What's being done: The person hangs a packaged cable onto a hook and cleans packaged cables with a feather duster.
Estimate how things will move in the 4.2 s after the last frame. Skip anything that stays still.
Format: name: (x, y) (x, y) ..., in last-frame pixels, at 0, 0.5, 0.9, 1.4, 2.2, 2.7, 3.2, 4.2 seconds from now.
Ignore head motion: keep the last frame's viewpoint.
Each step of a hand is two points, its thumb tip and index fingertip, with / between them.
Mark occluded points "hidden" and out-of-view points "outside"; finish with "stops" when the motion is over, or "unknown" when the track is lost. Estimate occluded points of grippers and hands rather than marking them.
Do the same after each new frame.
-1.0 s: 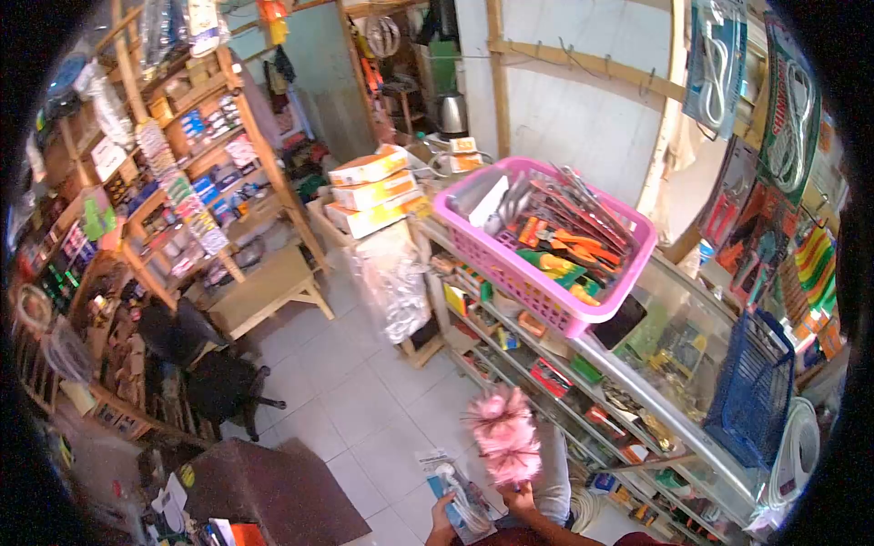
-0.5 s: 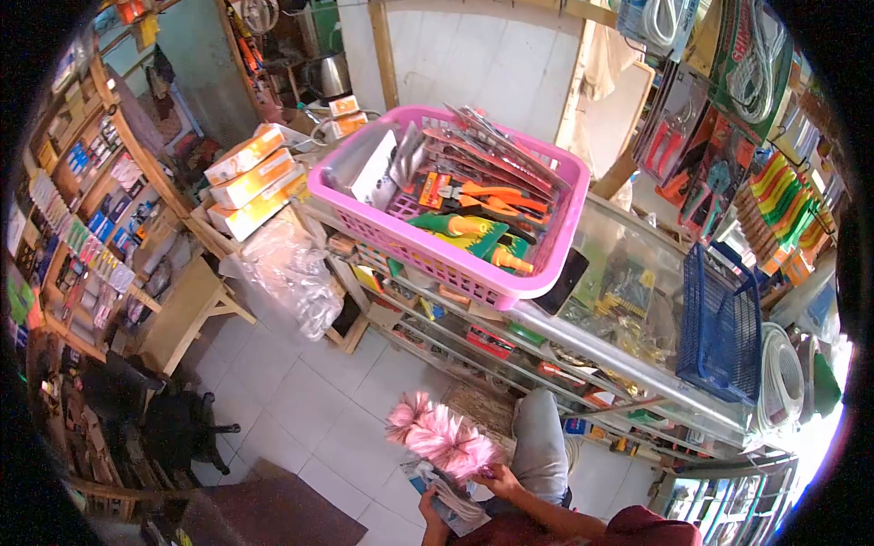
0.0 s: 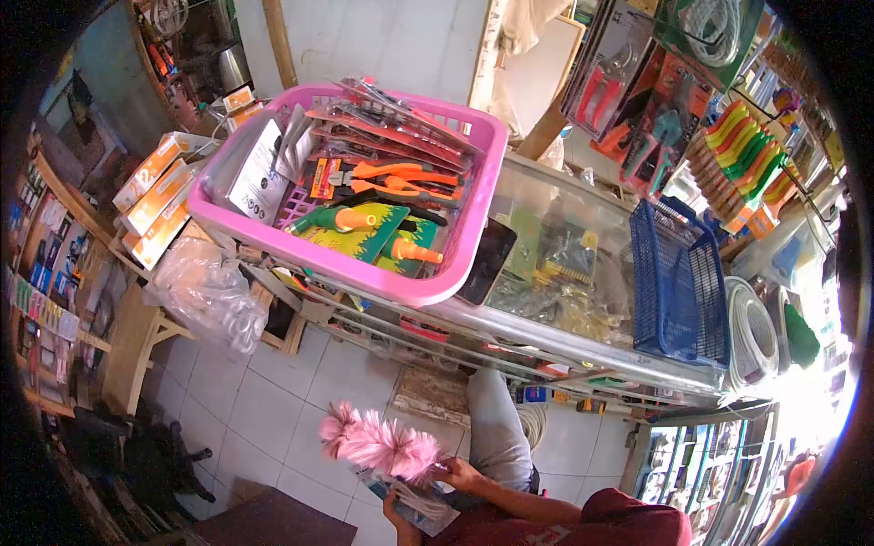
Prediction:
pink feather duster: (382, 445) (384, 439) (383, 430) (404, 361) (312, 463) (311, 481) (311, 477) (380, 452)
white cable in blue packaging: (412, 501) (414, 498) (397, 485) (346, 431) (256, 452) (204, 458) (195, 449) (267, 433)
left hand: (390, 493)/(403, 479) (392, 490)/(402, 477) (362, 464)/(372, 452) (324, 436)/(305, 394) (293, 449)/(256, 440) (233, 492)/(233, 451) (230, 480)/(231, 442) (296, 470)/(297, 439)
right hand: (431, 476)/(432, 470) (433, 472)/(435, 468) (444, 465)/(439, 452) (445, 450)/(446, 450) (413, 517)/(400, 502) (415, 525)/(400, 500) (410, 521)/(400, 501) (458, 480)/(443, 467)

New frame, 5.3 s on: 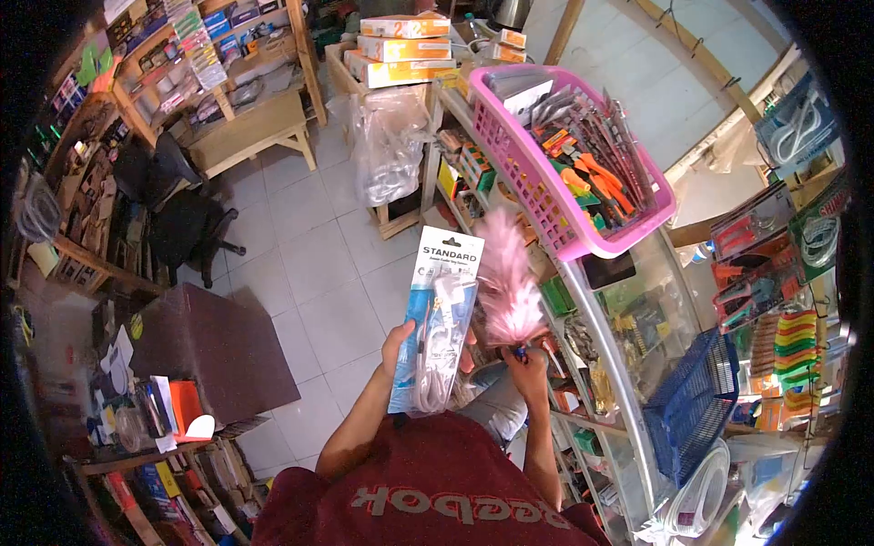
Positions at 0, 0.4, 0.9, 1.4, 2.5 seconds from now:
pink feather duster: (509, 284) (451, 276) (450, 280) (450, 319) (462, 297)
white cable in blue packaging: (436, 325) (398, 354) (380, 357) (353, 278) (435, 221)
left hand: (411, 325)/(448, 318) (383, 313)/(431, 325) (383, 312)/(417, 334) (321, 240)/(385, 248) (484, 289)/(443, 224)
right hand: (507, 355)/(515, 361) (517, 344)/(524, 330) (523, 351)/(531, 337) (504, 372)/(512, 365) (469, 406)/(464, 396)

